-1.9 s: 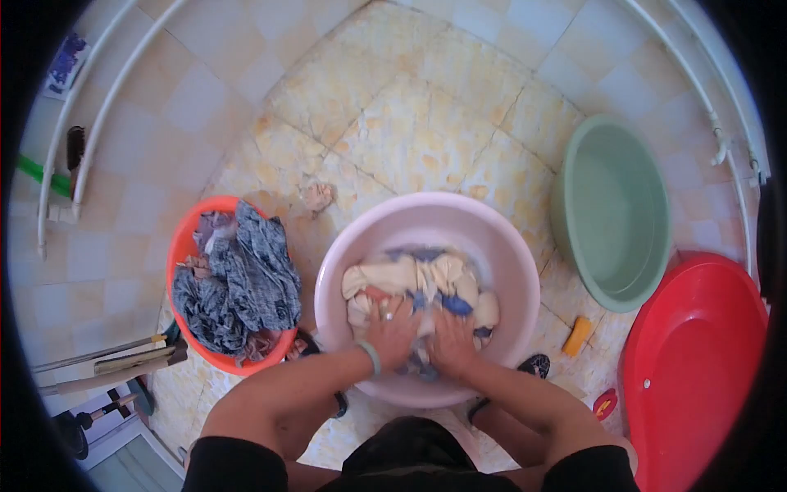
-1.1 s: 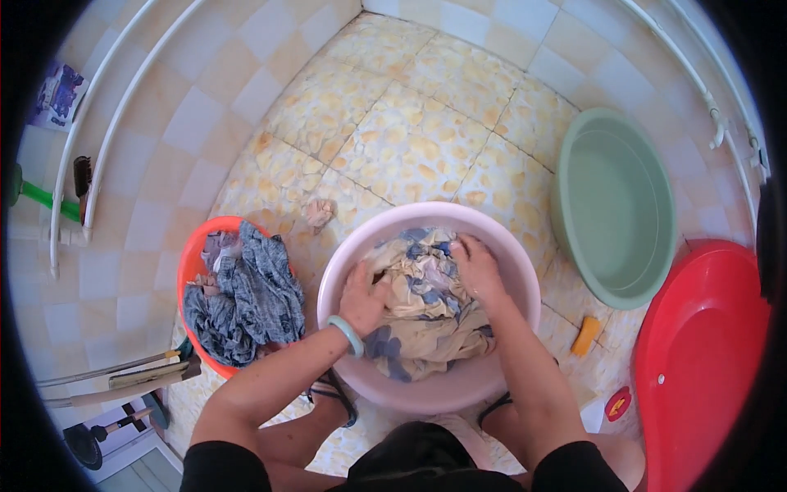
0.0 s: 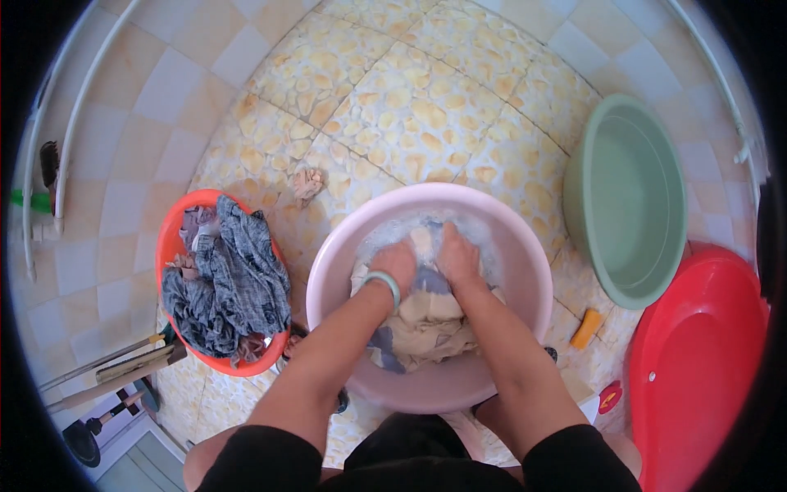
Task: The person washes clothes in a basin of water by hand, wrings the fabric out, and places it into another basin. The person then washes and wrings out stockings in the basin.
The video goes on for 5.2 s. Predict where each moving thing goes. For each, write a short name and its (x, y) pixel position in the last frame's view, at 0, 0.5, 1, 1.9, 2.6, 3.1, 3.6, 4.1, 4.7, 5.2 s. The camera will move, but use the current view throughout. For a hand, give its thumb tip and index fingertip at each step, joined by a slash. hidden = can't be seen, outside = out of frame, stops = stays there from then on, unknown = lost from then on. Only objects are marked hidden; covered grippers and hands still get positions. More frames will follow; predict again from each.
beige floral fabric: (424, 301) (437, 309) (424, 298) (429, 307) (427, 305) (426, 305) (422, 304) (420, 299) (433, 288) (429, 308)
left hand: (404, 263)/(403, 258) (417, 298)/(408, 265) (405, 301)/(414, 278) (410, 361)/(420, 328) (411, 255)/(408, 240) (415, 362)/(426, 346) (406, 260)/(410, 254) (378, 246)/(365, 254) (423, 317)/(418, 290) (433, 271)/(425, 269)
right hand: (434, 249)/(439, 229) (465, 259)/(452, 259) (424, 308)/(431, 285) (430, 343)/(430, 319) (443, 232)/(443, 228) (436, 353)/(433, 327) (434, 245)/(434, 240) (453, 242)/(465, 229) (462, 283)/(469, 246) (443, 275)/(451, 264)

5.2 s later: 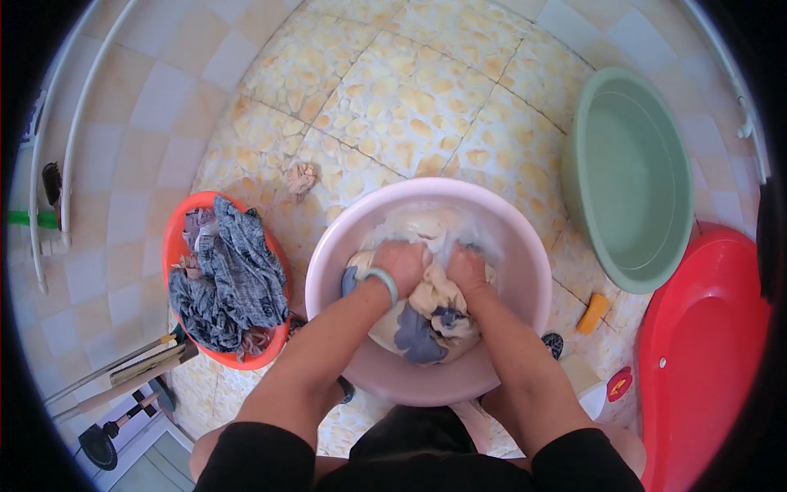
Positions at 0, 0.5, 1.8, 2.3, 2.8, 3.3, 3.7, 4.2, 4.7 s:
beige floral fabric: (428, 295) (415, 284) (436, 296) (420, 299) (426, 291) (425, 294) (407, 285) (425, 299) (421, 284)
left hand: (429, 257)/(421, 255) (362, 260)/(348, 256) (420, 224)/(413, 222) (381, 231)/(382, 244) (430, 334)/(421, 308) (416, 240)/(410, 239) (363, 272)/(353, 263) (388, 244)/(385, 230) (429, 321)/(415, 289)
right hand: (441, 261)/(450, 249) (443, 214)/(447, 208) (438, 226)/(445, 216) (412, 221)/(420, 220) (437, 325)/(436, 295) (433, 236)/(434, 233) (420, 217)/(428, 212) (410, 246)/(407, 240) (428, 306)/(421, 285)

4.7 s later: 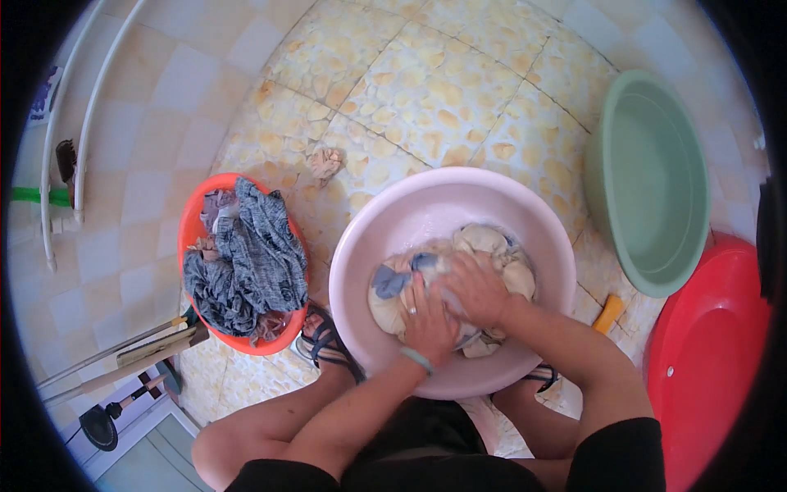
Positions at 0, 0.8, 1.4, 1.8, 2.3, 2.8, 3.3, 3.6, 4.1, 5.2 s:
beige floral fabric: (445, 277) (446, 299) (454, 284) (450, 288) (461, 281) (454, 268) (448, 277) (450, 278) (471, 268) (475, 278)
left hand: (450, 314)/(438, 281) (413, 239)/(408, 230) (458, 321)/(452, 282) (431, 224)/(426, 208) (462, 359)/(482, 321) (442, 281)/(445, 265) (397, 281)/(392, 273) (376, 239)/(398, 235) (481, 324)/(464, 291) (459, 329)/(449, 281)
right hand: (450, 299)/(445, 277) (455, 270)/(453, 262) (473, 311)/(460, 286) (448, 233)/(450, 229) (497, 317)/(496, 305) (462, 273)/(469, 268) (431, 218)/(447, 208) (418, 220)/(423, 207) (476, 303)/(475, 276) (499, 332)/(503, 299)

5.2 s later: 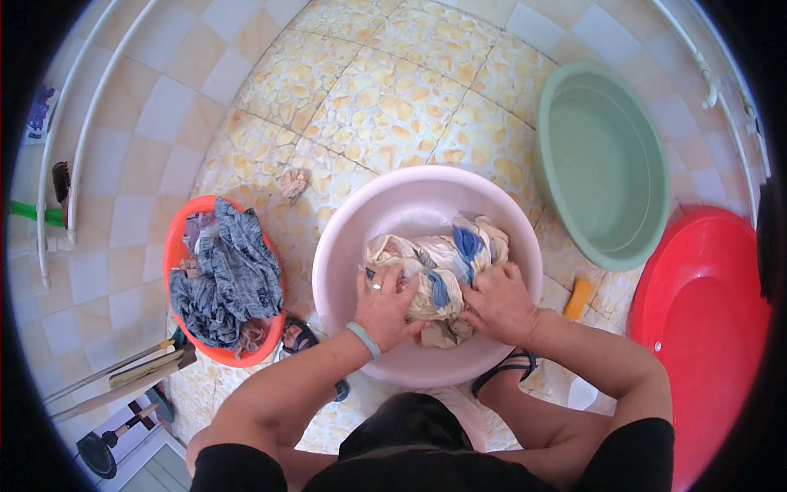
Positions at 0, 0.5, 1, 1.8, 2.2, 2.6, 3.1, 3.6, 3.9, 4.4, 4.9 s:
beige floral fabric: (438, 273) (430, 273) (436, 284) (443, 292) (435, 278) (431, 284) (439, 285) (424, 277) (423, 286) (419, 277) (435, 290)
left hand: (429, 323)/(414, 280) (435, 307)/(424, 297) (404, 246)/(392, 241) (422, 271)/(390, 244) (447, 326)/(436, 293) (407, 233)/(399, 222) (426, 283)/(417, 245) (409, 296)/(402, 264) (383, 236)/(375, 225) (361, 257)/(355, 258) (415, 276)/(407, 258)
right hand: (468, 321)/(467, 290) (440, 286)/(441, 272) (431, 225)/(436, 222) (457, 295)/(460, 271) (452, 311)/(445, 277) (431, 228)/(429, 217) (454, 283)/(453, 273) (429, 289)/(430, 278) (407, 220)/(416, 218) (412, 210)/(426, 201) (452, 257)/(449, 249)

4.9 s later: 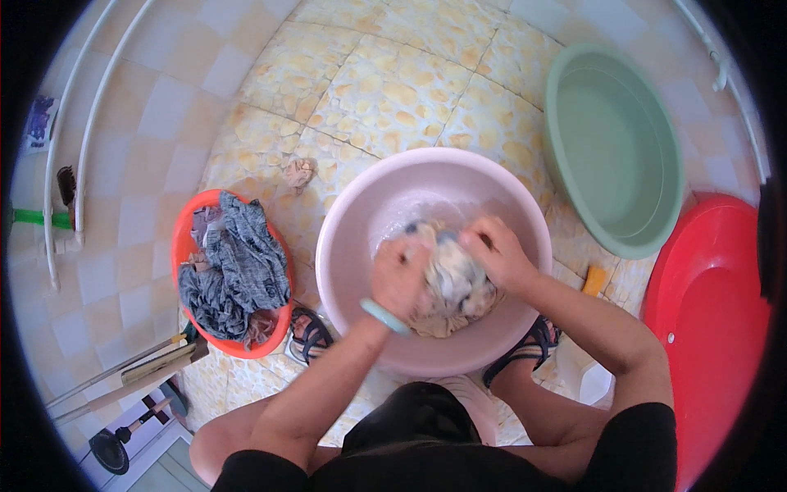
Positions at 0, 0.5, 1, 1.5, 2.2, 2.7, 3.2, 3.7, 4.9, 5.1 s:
beige floral fabric: (445, 278) (445, 274) (443, 269) (438, 270) (434, 267) (430, 265) (435, 297) (484, 368) (362, 300) (385, 287)
left hand: (425, 263)/(416, 245) (426, 273)/(420, 255) (410, 216)/(396, 206) (432, 329)/(431, 306) (416, 224)/(407, 216) (376, 284)/(375, 256) (348, 306)/(350, 259) (381, 304)/(351, 251) (253, 296)/(307, 270) (261, 312)/(315, 296)
right hand: (462, 244)/(460, 236) (444, 269)/(438, 236) (437, 205)/(442, 200) (465, 315)/(464, 280) (435, 213)/(437, 196) (447, 265)/(450, 225) (489, 248)/(472, 226) (634, 428)/(641, 419) (419, 334)/(422, 280) (440, 319)/(442, 278)

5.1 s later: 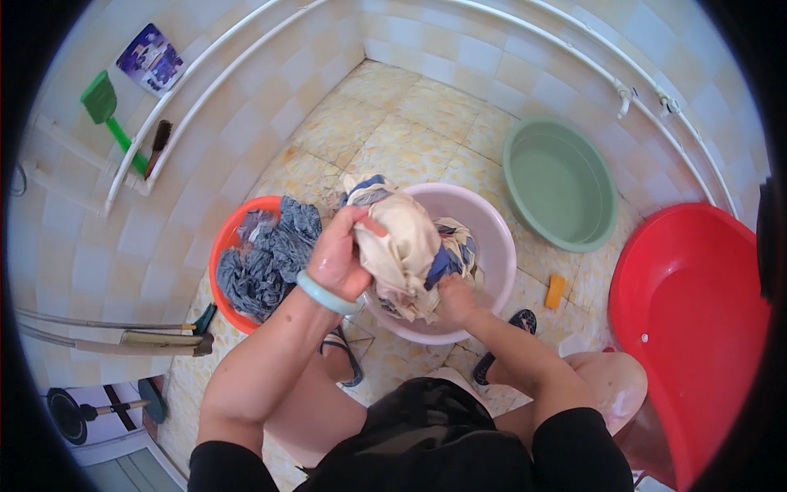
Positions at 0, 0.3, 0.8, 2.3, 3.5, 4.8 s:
beige floral fabric: (406, 252) (404, 201) (463, 169) (347, 214) (428, 136) (452, 202)
left hand: (364, 208)/(391, 207) (314, 141)/(342, 130) (277, 117)/(320, 91) (253, 168)/(285, 137) (344, 183)/(366, 156) (387, 132)/(456, 120)
right hand: (435, 308)/(436, 278) (491, 226)/(476, 220) (648, 129)/(611, 96) (405, 285)/(405, 288) outside (409, 302)/(407, 274)

